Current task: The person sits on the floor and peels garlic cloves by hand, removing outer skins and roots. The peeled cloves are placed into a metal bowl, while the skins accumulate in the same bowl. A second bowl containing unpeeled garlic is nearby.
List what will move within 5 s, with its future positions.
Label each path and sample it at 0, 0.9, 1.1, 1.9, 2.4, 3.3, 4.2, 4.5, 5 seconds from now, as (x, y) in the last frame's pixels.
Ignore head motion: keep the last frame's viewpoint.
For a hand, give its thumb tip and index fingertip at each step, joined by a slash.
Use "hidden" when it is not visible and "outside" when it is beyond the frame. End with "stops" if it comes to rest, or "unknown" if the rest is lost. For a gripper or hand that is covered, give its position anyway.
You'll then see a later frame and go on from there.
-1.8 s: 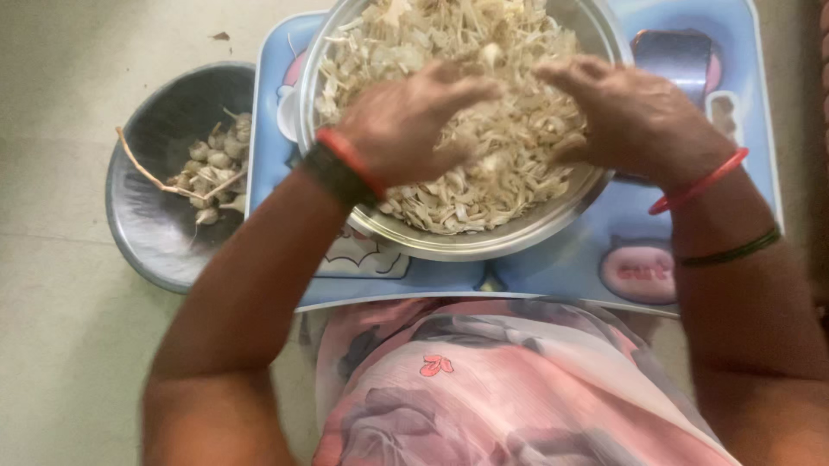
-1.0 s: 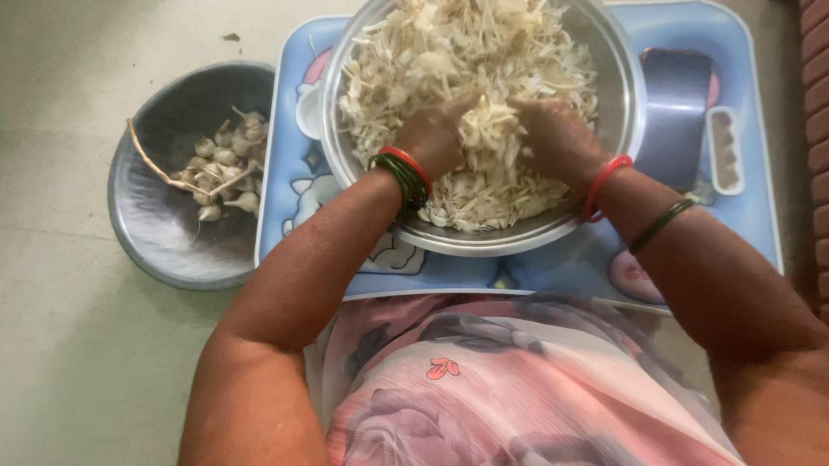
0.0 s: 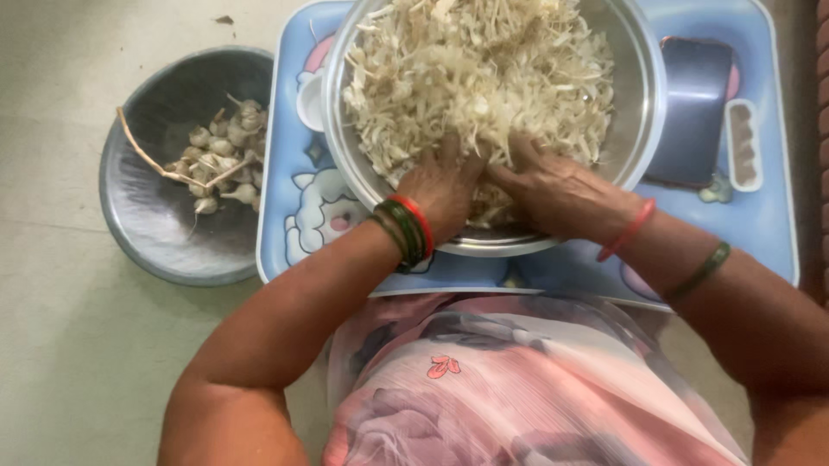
left hand: (468, 190)/(493, 134) (481, 93)/(472, 61) (474, 146)/(474, 104) (426, 81)/(447, 39) (441, 15)/outside (413, 162)/(410, 27) (406, 161)/(410, 40) (441, 103)/(463, 82) (411, 131)/(418, 114)
right hand: (501, 205)/(472, 167) (500, 125)/(494, 73) (485, 154)/(483, 92) (488, 124)/(495, 56) (488, 19)/outside (552, 144)/(537, 13) (543, 143)/(522, 48) (448, 113)/(430, 90) (570, 127)/(559, 84)

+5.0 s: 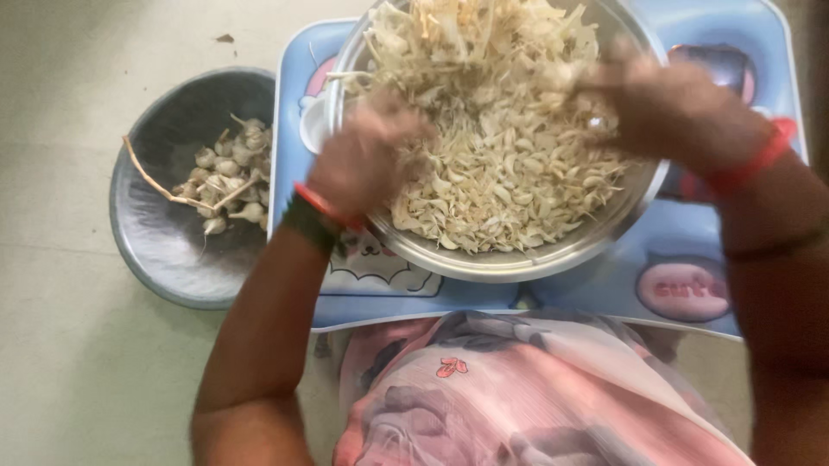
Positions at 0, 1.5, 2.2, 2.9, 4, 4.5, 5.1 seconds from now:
pile of garlic cloves and skins: (490, 124) (487, 120) (488, 126) (489, 131) (492, 143) stops
single garlic clove: hidden hidden hidden (429, 140) (492, 129) (510, 123) (480, 117)
left hand: (420, 156)/(427, 139) (441, 112)/(458, 82) (439, 197)/(469, 182) (419, 143)/(430, 138) (490, 122)/(504, 114) (491, 128)/(492, 134) (495, 125)/(484, 135)
right hand: (579, 149)/(567, 107) (466, 152)/(456, 146) (496, 189)/(465, 178) (469, 133)/(466, 138) (499, 133)/(508, 117) (526, 119)/(539, 119) (549, 104)/(553, 103)

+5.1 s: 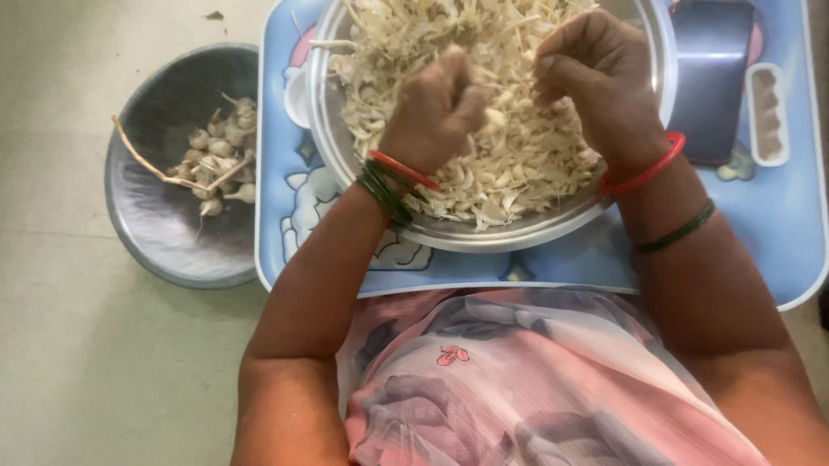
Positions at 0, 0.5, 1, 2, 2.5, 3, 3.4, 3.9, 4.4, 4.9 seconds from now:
single garlic clove: (471, 75) (480, 97) (495, 90) hidden hidden hidden hidden hidden hidden hidden
left hand: (487, 84)/(476, 95) (466, 74)/(494, 64) (484, 79)/(483, 79) (474, 155)/(484, 149) (395, 181)/(413, 131) (429, 116)/(454, 90) (441, 64)/(465, 27) (479, 196)/(485, 100) (431, 126)/(453, 90) (464, 141)/(467, 62)
right hand: (545, 59)/(549, 58) (534, 74)/(527, 71) (490, 98)/(508, 85) (532, 159)/(506, 147) (529, 207)/(500, 143) (492, 121)/(484, 108) (514, 86)/(507, 45) (521, 189)/(494, 80) (507, 122)/(517, 99) (505, 148)/(488, 69)

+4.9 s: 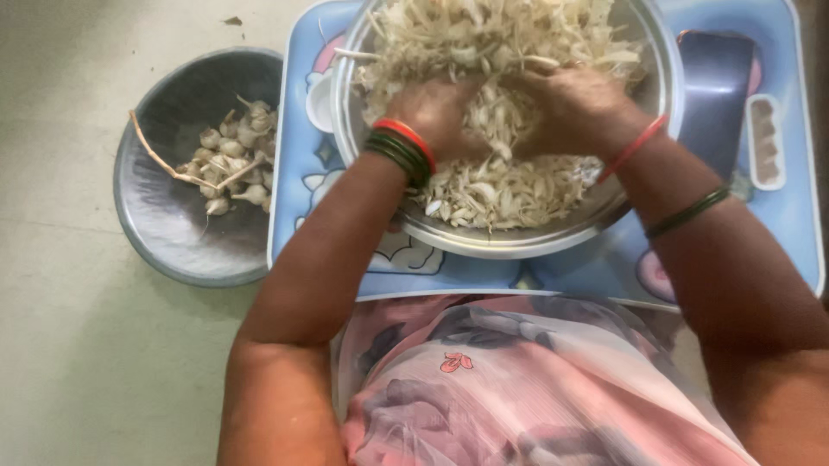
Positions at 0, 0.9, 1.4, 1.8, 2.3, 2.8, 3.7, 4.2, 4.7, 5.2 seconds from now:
left hand: (478, 150)/(483, 74) (468, 83)/(498, 62) (501, 187)/(498, 190) (467, 107)/(494, 90) (435, 146)/(439, 147) (456, 134)/(464, 128) (487, 104)/(485, 100) (461, 76)/(461, 66) (493, 185)/(504, 142) (485, 132)/(471, 136)
right hand: (519, 158)/(504, 81) (538, 84)/(529, 80) (515, 168)/(509, 159) (549, 108)/(524, 88) (516, 158)/(499, 139) (553, 123)/(539, 120) (500, 102)/(495, 99) (523, 77)/(527, 84) (540, 208)/(522, 142) (506, 156)/(506, 136)

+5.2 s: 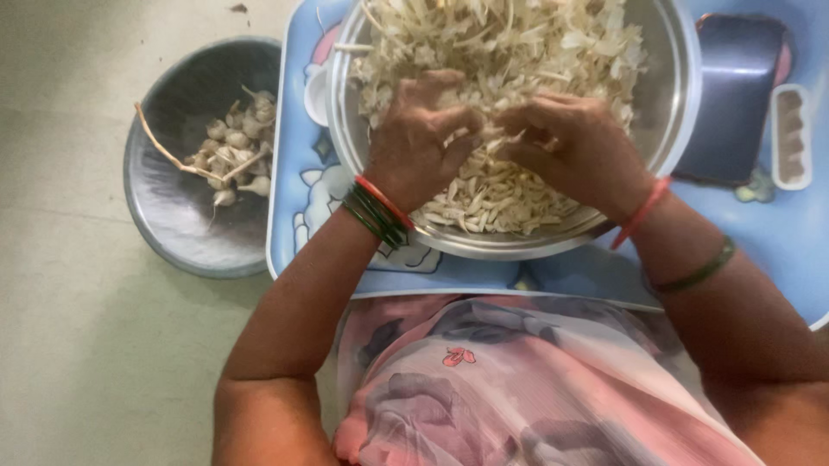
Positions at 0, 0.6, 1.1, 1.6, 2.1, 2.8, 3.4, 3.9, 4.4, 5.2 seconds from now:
slender curved garlic clove: hidden (517, 89) (508, 102) (497, 107) hidden hidden hidden hidden hidden hidden
left hand: (480, 125)/(465, 129) (525, 94)/(513, 91) (516, 108)/(520, 106) (500, 116)/(496, 118) (476, 54)/(496, 64) (449, 88)/(467, 84) (469, 68)/(486, 53) (466, 68)/(474, 70) (465, 78)/(469, 67) (468, 85)/(478, 77)
right hand: (502, 149)/(502, 129) (548, 100)/(548, 91) (531, 115)/(533, 103) (506, 131)/(517, 117) (563, 69)/(559, 78) (550, 83)/(536, 87) (528, 80)/(530, 85) (546, 86)/(537, 94) (533, 98)/(558, 105) (503, 121)/(508, 88)

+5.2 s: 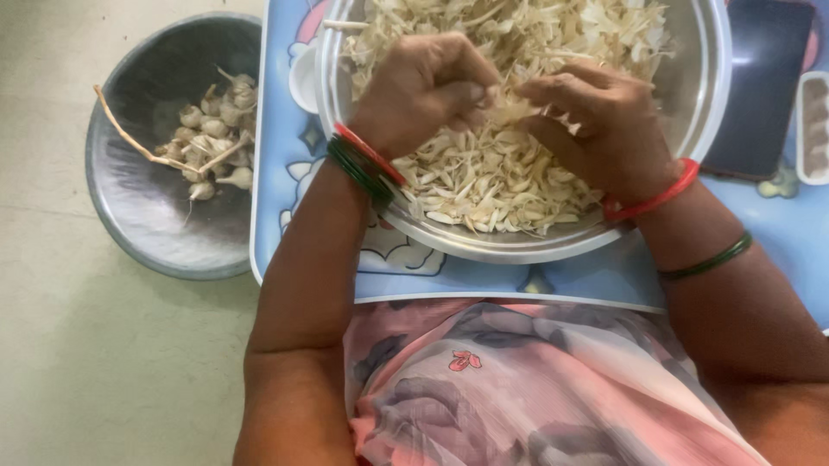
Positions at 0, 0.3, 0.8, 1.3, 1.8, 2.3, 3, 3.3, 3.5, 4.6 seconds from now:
pile of garlic cloves and skins: (508, 106) (508, 106) (502, 105) (517, 96) (510, 109) (506, 101) (489, 97) stops
left hand: (478, 85)/(489, 78) (471, 132)/(478, 120) (443, 63)/(473, 58) (471, 51)/(483, 52) (466, 39)/(480, 51) (529, 150)/(554, 115) (521, 116)/(516, 114) (526, 95)/(483, 115) (552, 98)/(531, 105) (540, 2)/(522, 47)
right hand: (513, 122)/(519, 89) (509, 140)/(502, 130) (527, 99)/(542, 89) (459, 193)/(431, 175) (491, 80)/(517, 77) (593, 75)/(597, 60) (589, 53)/(573, 44) (590, 60)/(569, 55) (666, 6)/(625, 18) (626, 25)/(610, 16)

